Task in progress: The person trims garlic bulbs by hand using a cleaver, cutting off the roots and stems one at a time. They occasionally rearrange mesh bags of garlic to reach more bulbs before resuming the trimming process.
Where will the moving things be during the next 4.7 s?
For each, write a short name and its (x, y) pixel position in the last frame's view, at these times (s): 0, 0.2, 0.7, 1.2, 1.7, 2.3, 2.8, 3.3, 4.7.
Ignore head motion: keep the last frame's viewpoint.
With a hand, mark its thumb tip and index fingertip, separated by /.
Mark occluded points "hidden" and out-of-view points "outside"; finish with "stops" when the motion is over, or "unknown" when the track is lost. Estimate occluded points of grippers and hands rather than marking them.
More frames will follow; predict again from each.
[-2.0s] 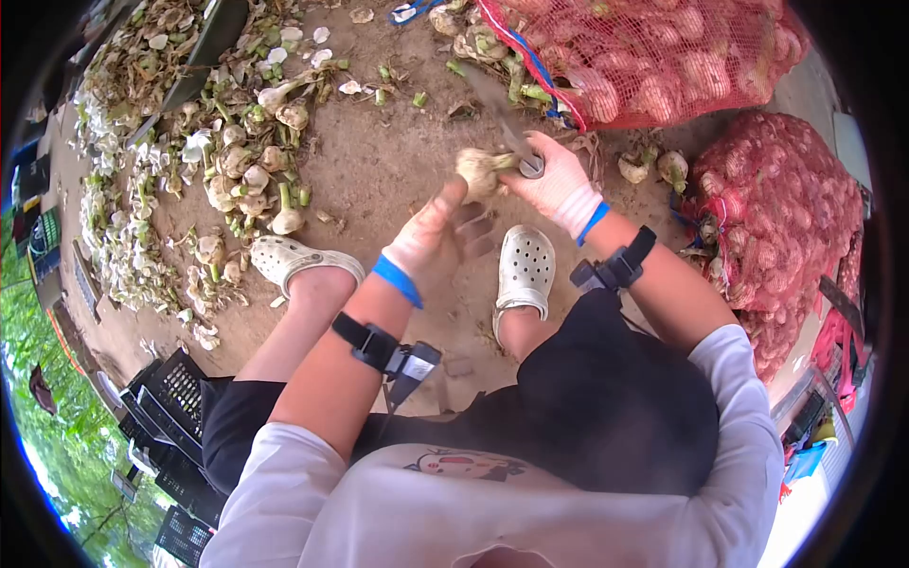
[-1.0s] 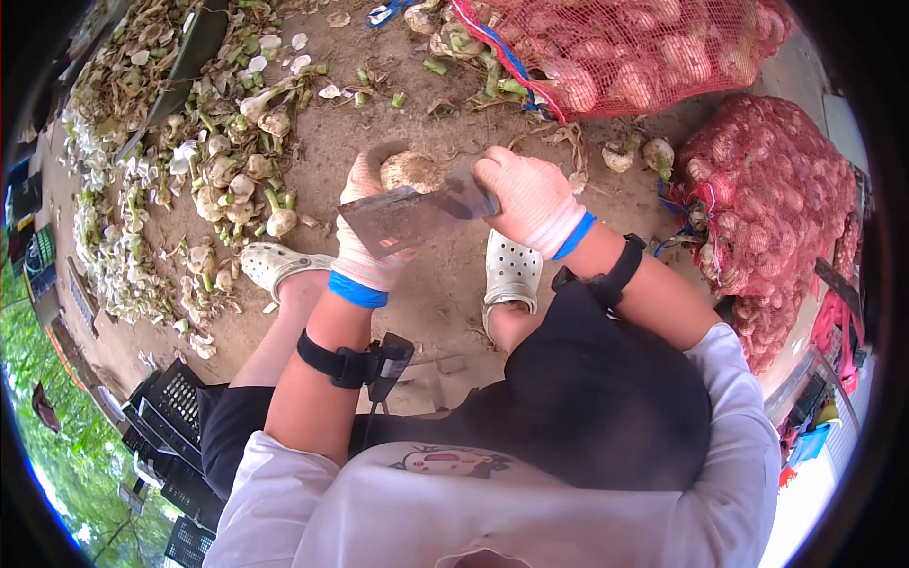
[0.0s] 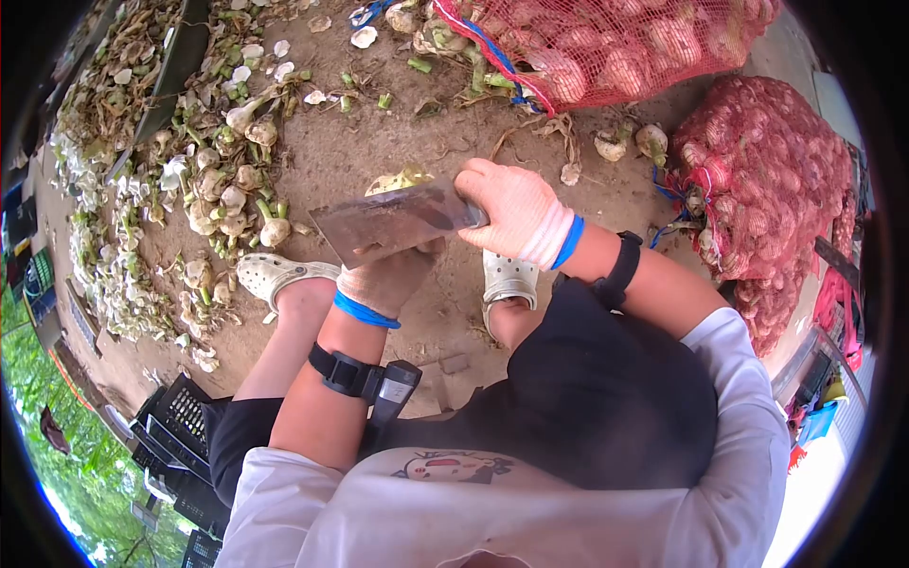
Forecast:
steel cleaver: (395, 222) (472, 155) (562, 137) (510, 92) (405, 231) (475, 143) (506, 136) (405, 225) (404, 185)
garlic bulb: (398, 185) (392, 211) hidden hidden hidden hidden hidden hidden hidden
garlic bulb with long stem: (611, 146) (611, 146) (551, 161) (464, 187) (415, 175) (393, 182) (242, 225) hidden hidden
garlic bulb with green stem: (650, 141) (650, 141) (650, 141) (650, 141) (650, 141) (650, 141) (571, 127) (408, 161) (396, 211)
left hand: (391, 208)/(410, 186) (369, 229)/(410, 188) (245, 210)/(275, 195) (498, 220)/(447, 152) (451, 191)/(411, 149) (412, 191)/(395, 172) (348, 201)/(365, 197) (382, 160)/(418, 141) (410, 215)/(401, 212)
right hand: (465, 228)/(468, 193) (505, 200)/(509, 180) (615, 154)/(609, 133) (493, 200)/(488, 175) (484, 219)/(483, 191) (477, 185)/(490, 172) (540, 173)/(547, 157) (480, 206)/(479, 180) (474, 203)/(485, 184)

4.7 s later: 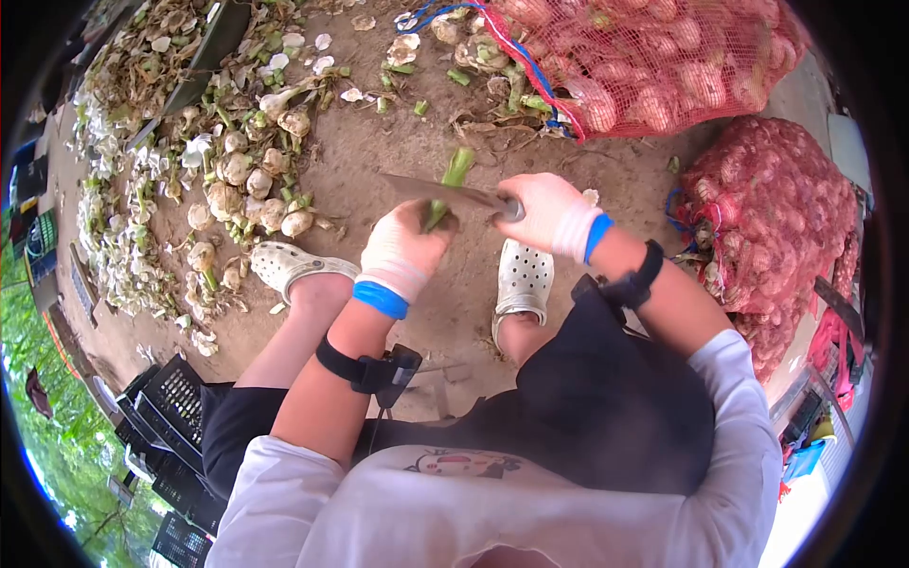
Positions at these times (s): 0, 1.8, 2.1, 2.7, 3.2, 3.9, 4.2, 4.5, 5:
steel cleaver: (438, 192) (450, 126) (462, 161) (459, 101) (392, 255) (451, 169) (449, 100) (413, 203) (392, 227)
garlic bulb with green stem: (433, 216) (317, 145) stops
garlic bulb with thick green stem: hidden (383, 190) (301, 198) (291, 193) (291, 193) (291, 193) hidden hidden hidden
garlic bulb with dry stem: hidden (528, 130) (528, 130) (445, 184) (410, 184) (357, 184) (256, 208) hidden hidden
garlic bulb: hidden hidden hidden hidden hidden hidden hidden (411, 224) (392, 181)
left hand: (443, 221)/(432, 218) (388, 177)/(388, 166) (264, 194)/(297, 168) (462, 234)/(417, 174) (451, 195)/(402, 152) (378, 185)/(357, 151) (274, 204)/(297, 196) (365, 181)/(388, 166) (431, 200)/(384, 156)
right hand: (503, 216)/(514, 200) (474, 196)/(488, 187) (507, 185)/(509, 165) (457, 173)/(459, 172) (476, 226)/(472, 204) (473, 214)/(482, 201) (482, 139)/(495, 123) (446, 267)/(438, 237) (476, 219)/(471, 194)

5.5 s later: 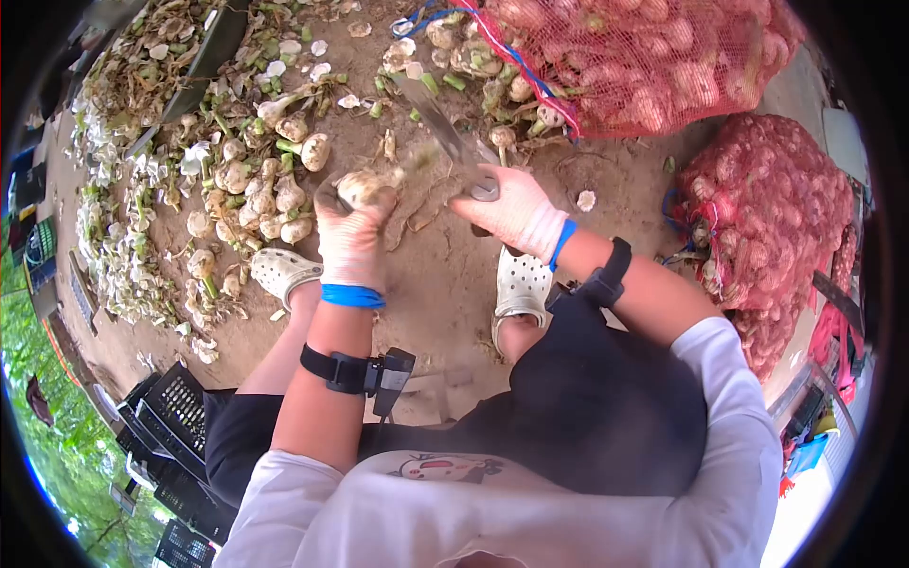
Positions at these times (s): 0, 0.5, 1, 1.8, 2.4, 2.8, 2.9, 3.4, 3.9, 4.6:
steel cleaver: (440, 128) (462, 114) (392, 236) (478, 115) (376, 219) (412, 197) (414, 198) (441, 142) (438, 159) (485, 152)
small garlic bulb with stem: (501, 136) (459, 146) (394, 190) outside hidden hidden hidden hidden hidden hidden
small garlic bulb: hidden hidden hidden hidden (382, 158) (398, 165) (401, 168) (382, 191) (369, 181) hidden
left hand: (395, 193)/(354, 170) (368, 201)/(365, 190) (360, 181)/(404, 166) unknown
right hand: (460, 207)/(468, 197) (466, 162)/(472, 150) (455, 223)/(455, 198) (538, 133)/(537, 117) (463, 204)/(464, 177) (480, 193)/(479, 168) (481, 193)/(482, 170) (501, 167)/(507, 152) (453, 203)/(462, 187) (485, 186)/(495, 169)

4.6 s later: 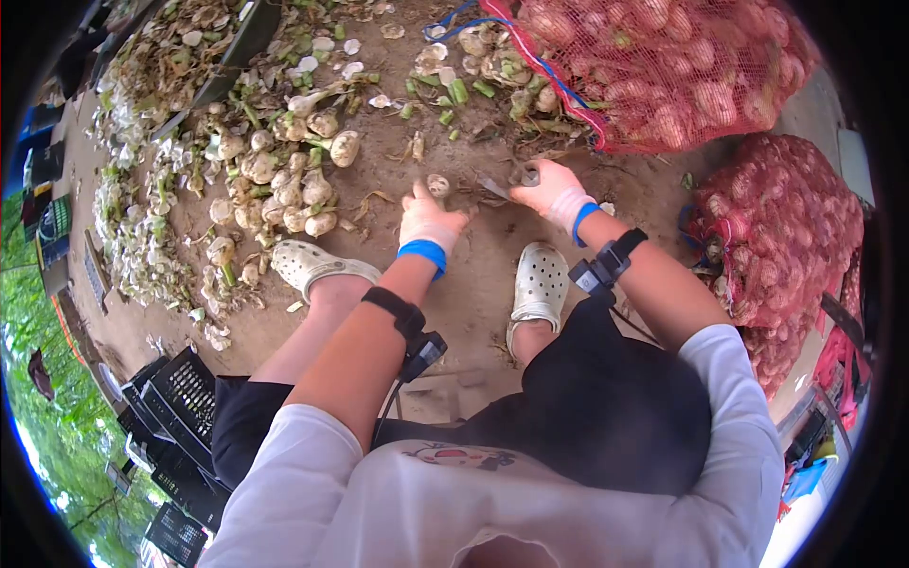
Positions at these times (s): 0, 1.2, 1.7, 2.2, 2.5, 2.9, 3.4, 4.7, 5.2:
steel cleaver: (511, 159) (481, 127) (463, 101) (479, 67) (493, 112) (493, 175) (431, 228) (445, 69) (422, 230)
small garlic bulb: (438, 186) (407, 183) hidden hidden hidden hidden hidden hidden hidden
large garlic bulb: hidden hidden hidden (498, 113) (489, 130) (451, 177) (438, 177) hidden hidden
large garlic bulb: hidden hidden hidden (517, 64) (517, 64) (517, 64) (517, 64) hidden (425, 178)
left hand: (474, 212)/(420, 178) (431, 186)/(402, 165) (306, 196)/(322, 191) (446, 201)/(448, 199) (457, 209)/(450, 202) (458, 194)/(440, 145) (441, 184)/(434, 149) (316, 190)/(269, 167) (394, 191)/(420, 159)
right hand: (510, 192)/(520, 176) (501, 200)/(507, 190) (501, 129)/(514, 113) (526, 98)/(534, 90) (514, 142)/(517, 131) (495, 209)/(490, 188) (508, 225)/(508, 203) (499, 77)/(501, 67) (484, 219)/(485, 198)

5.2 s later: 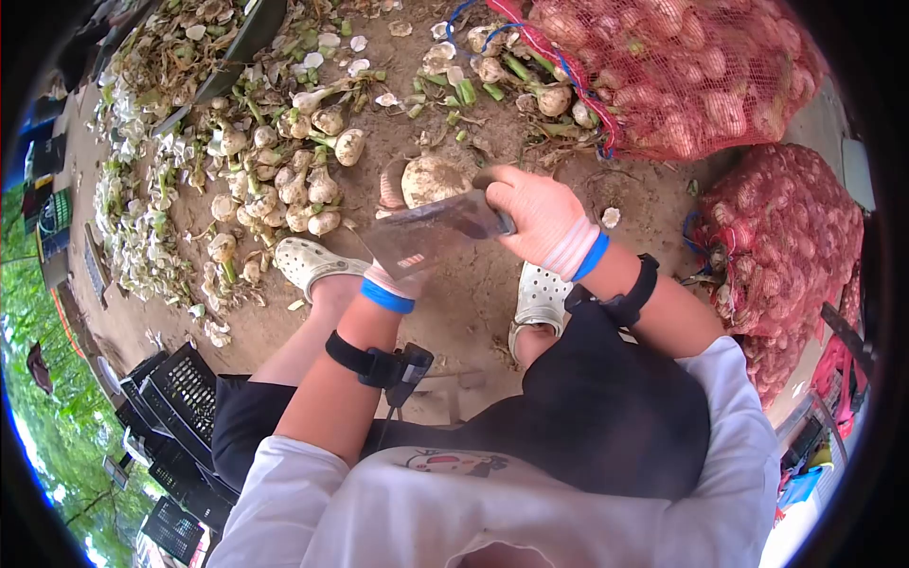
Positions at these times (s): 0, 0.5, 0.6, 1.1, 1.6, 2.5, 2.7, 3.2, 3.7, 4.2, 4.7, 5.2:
steel cleaver: (429, 234) (449, 226) (524, 147) (450, 151) (492, 118) (449, 184) (528, 130) (439, 254) (510, 119) (520, 99) (433, 222) (475, 117)
large garlic bulb: (433, 182) (449, 193) (448, 225) (415, 204) hidden hidden hidden hidden hidden hidden hidden hidden
garlic bulb with green stem: (554, 99) (554, 99) (554, 99) (554, 99) (510, 133) (424, 205) (472, 214) (453, 189) (367, 208) (313, 149) stops
garlic bulb with green stem: hidden hidden hidden hidden hidden hidden hidden hidden hidden (463, 163) (437, 182) (402, 182)
left hand: (401, 195)/(428, 162) (404, 193)/(452, 171) (388, 192)/(445, 171) (442, 203)/(437, 184) (335, 210)/(304, 175) (452, 211)/(446, 199) (482, 222)/(474, 184) (439, 184)/(472, 174) (390, 213)/(367, 168) (442, 225)/(397, 163) (444, 186)/(432, 156) (436, 193)/(403, 157)
right hand: (492, 224)/(494, 203) (517, 209)/(520, 191) (540, 177)/(548, 161) (483, 203)/(488, 180) (545, 103)/(544, 94) (510, 198)/(515, 182) (510, 213)/(497, 210) (514, 240)/(511, 219) (552, 150)/(563, 143) (494, 163)/(487, 151) (504, 217)/(502, 198) (485, 204)/(489, 196)

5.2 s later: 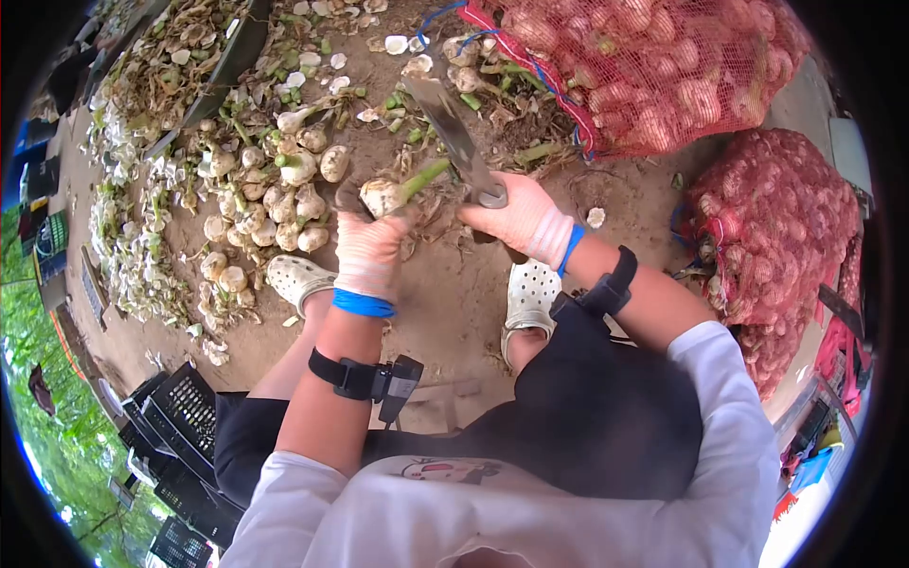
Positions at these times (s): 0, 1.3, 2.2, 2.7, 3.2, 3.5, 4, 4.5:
steel cleaver: (449, 128) (400, 242) (438, 100) (390, 209) (451, 150) (419, 140) (481, 65) (405, 202)
garlic bulb with dry stem: (464, 78) (464, 78) (464, 78) (398, 177) (395, 206) (382, 195) hidden hidden
left hand: (414, 205)/(381, 172) (392, 191)/(404, 176) (252, 221)/(269, 218) (417, 193)/(389, 162) (424, 207)/(409, 189) (395, 189)/(373, 168) (255, 222)/(273, 213) (422, 199)/(420, 196)
right hand: (463, 212)/(468, 204) (474, 236)/(472, 215) (491, 108)/(490, 99) (446, 218)/(451, 196) (495, 185)/(500, 178) (443, 218)/(455, 205) (526, 82)/(528, 76) (454, 213)/(462, 193)

